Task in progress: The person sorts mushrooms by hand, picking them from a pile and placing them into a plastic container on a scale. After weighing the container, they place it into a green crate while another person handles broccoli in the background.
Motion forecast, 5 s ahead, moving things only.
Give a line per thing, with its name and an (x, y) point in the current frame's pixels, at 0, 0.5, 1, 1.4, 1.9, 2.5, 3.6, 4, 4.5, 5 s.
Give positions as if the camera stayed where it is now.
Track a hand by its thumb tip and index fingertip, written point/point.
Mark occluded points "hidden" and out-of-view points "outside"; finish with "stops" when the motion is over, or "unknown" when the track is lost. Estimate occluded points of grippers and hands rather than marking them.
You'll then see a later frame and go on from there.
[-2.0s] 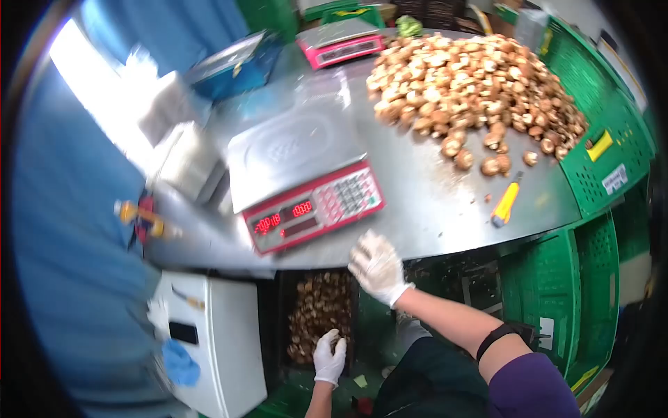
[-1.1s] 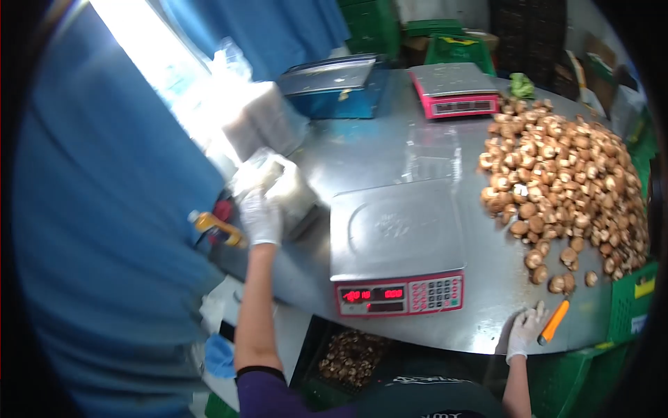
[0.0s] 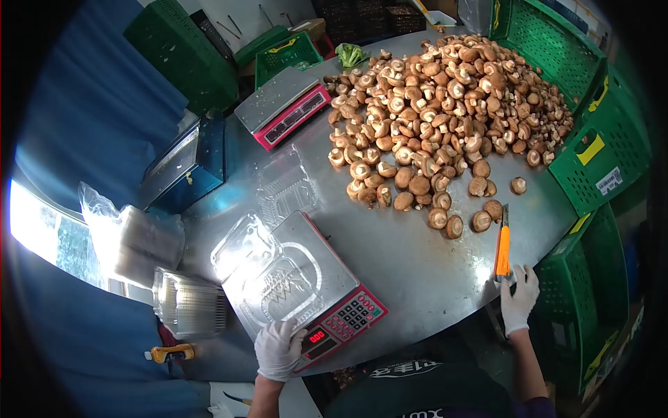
clear plastic clamshell container: (269, 277) (283, 279) stops
orange utility knife: (503, 248) (518, 250) (532, 224) stops
large brown mushroom: hidden hidden hidden hidden hidden hidden (452, 152) (437, 197) (349, 376) hidden
left hand: (299, 333)/(292, 323) (281, 234)/(277, 217) (295, 208)/(286, 205) (299, 191)/(288, 172) (448, 156)/(449, 141) (420, 131)/(415, 130) (424, 172)/(424, 163) (435, 197)/(431, 194) (361, 373)/(345, 376) (400, 309)/(398, 295)
right hand: (507, 283)/(517, 268) (507, 270)/(523, 253) (498, 220)/(501, 216) (505, 251)/(506, 249) (520, 262)/(519, 260) (476, 155)/(474, 153) (457, 153)/(448, 143) (445, 205)/(434, 189) (402, 296)/(390, 293) (375, 191)/(370, 177)

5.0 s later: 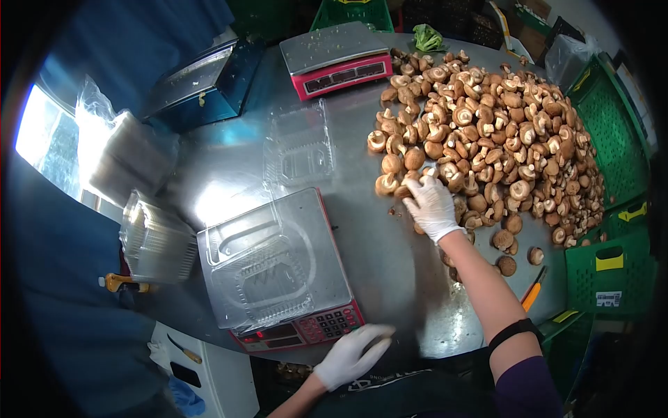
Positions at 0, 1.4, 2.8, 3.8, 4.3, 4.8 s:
round brown mushroom: hidden hidden (462, 313) (475, 264) (465, 261) (463, 283)
left hand: (387, 345)/(390, 329) (378, 355)/(373, 347) (427, 302)/(431, 306) (482, 261)/(483, 216) (481, 273)/(463, 235) (462, 270)/(471, 264)
right hand: (406, 199)/(408, 182) (446, 235)/(446, 220) (459, 327)/(475, 296) (508, 252)/(528, 235) (486, 271)/(506, 251) (515, 252)/(519, 239)

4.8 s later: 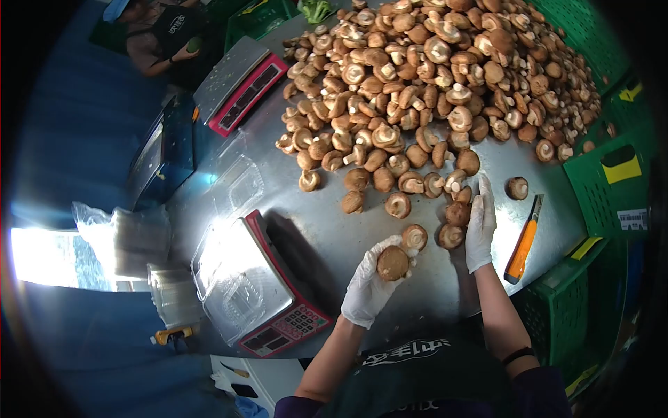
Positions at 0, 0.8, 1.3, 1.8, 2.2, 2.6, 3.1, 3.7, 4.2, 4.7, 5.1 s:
round brown mushroom: (392, 263) (408, 269) hidden hidden hidden hidden hidden hidden hidden hidden hidden
blemished brown mushroom: hidden hidden hidden hidden hidden hidden hidden (372, 195) (386, 263) hidden hidden
reddish brown mushroom: hidden hidden hidden hidden (429, 310) (429, 310) (429, 310) (429, 310) (429, 310) (429, 310) (449, 288)
left hand: (367, 256)/(395, 240) (418, 182)/(400, 148) (405, 283)/(397, 257) (401, 268)/(396, 241) (394, 189)/(392, 171) (395, 182)/(396, 169) (386, 200)/(384, 197) (345, 332)/(342, 328) (391, 283)/(380, 243) (328, 379)/(325, 362) (395, 309)/(374, 277)
right hand: (472, 199)/(479, 179) (447, 165)/(452, 143) (420, 274)/(419, 251) (411, 259)/(414, 234) (421, 207)/(420, 177) (404, 253)/(400, 239) (413, 155)/(407, 141) (380, 182)/(380, 189) (406, 255)/(401, 252) (447, 301)/(454, 283) (442, 296)/(453, 276)

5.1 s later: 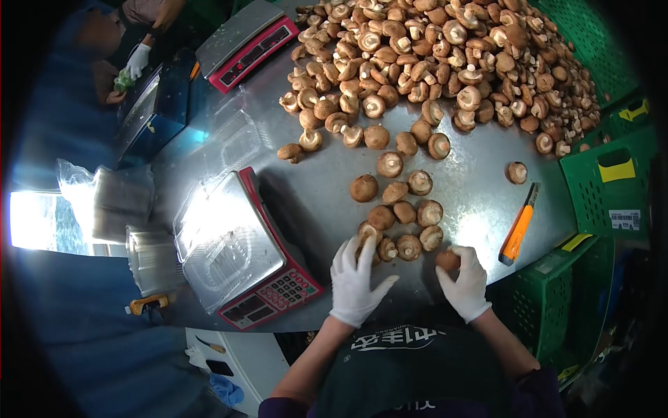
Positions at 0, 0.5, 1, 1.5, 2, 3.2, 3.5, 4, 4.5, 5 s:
left hand: (394, 278)/(375, 240) (393, 218)/(360, 173) (379, 220)/(373, 191) (387, 197)/(381, 175) (361, 143)/(363, 114) (409, 134)/(416, 136) (441, 118)/(451, 91) (398, 178)/(416, 172) (435, 171)/(437, 140) (411, 241)/(410, 205)
right hand: (440, 269)/(453, 249) (396, 177)/(404, 147) (398, 200)/(395, 177) (437, 175)/(442, 160) (460, 168)/(461, 151) (448, 144)/(452, 146) (449, 137)/(458, 110) (439, 208)/(441, 194) (437, 207)/(453, 178) (442, 175)/(456, 152)

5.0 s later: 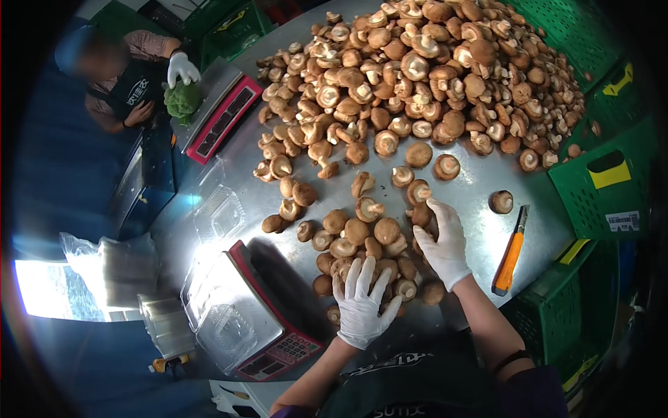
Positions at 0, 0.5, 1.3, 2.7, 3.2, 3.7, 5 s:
handful of mushrooms: hidden hidden (365, 276) (372, 283) (363, 294) (205, 342) (230, 332)
left hand: (396, 299)/(388, 269) (402, 333)/(353, 305) (379, 299)/(334, 263) (374, 315)/(332, 250) (365, 328)/(343, 282) (220, 357)/(184, 338) (222, 346)/(199, 324)
right hand: (420, 229)/(431, 204) (448, 257)/(457, 235) (388, 269)/(383, 248) (388, 292)/(388, 253) (380, 325)/(372, 266) (211, 354)/(186, 321) (219, 315)/(211, 303)

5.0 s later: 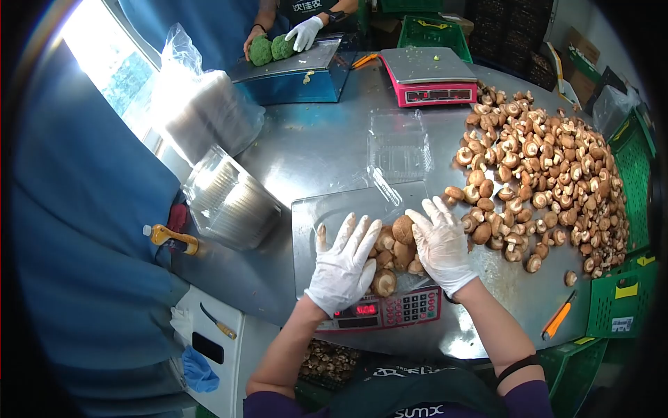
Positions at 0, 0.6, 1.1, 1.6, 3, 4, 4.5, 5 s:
clear plastic clamshell container: (374, 240) (374, 240) (374, 240) (374, 240) (374, 240) (390, 254) (384, 243) (376, 245)
handful of mushrooms: (392, 254) (383, 253) (383, 253) (399, 250) (376, 264) (391, 256) (384, 244) (376, 246)
left hand: (369, 264)/(373, 223) (193, 251)/(182, 232) (316, 245)/(308, 219) (386, 258)/(389, 224) (289, 265)/(282, 247) (348, 277)/(340, 256) (345, 278)/(332, 264) (192, 281)/(181, 264)
right hand: (415, 228)/(412, 211) (497, 210)/(491, 196) (453, 229)/(445, 214) (408, 235)/(408, 209) (398, 267)/(397, 236) (457, 260)/(452, 238) (431, 264)/(430, 252) (525, 232)/(517, 223)

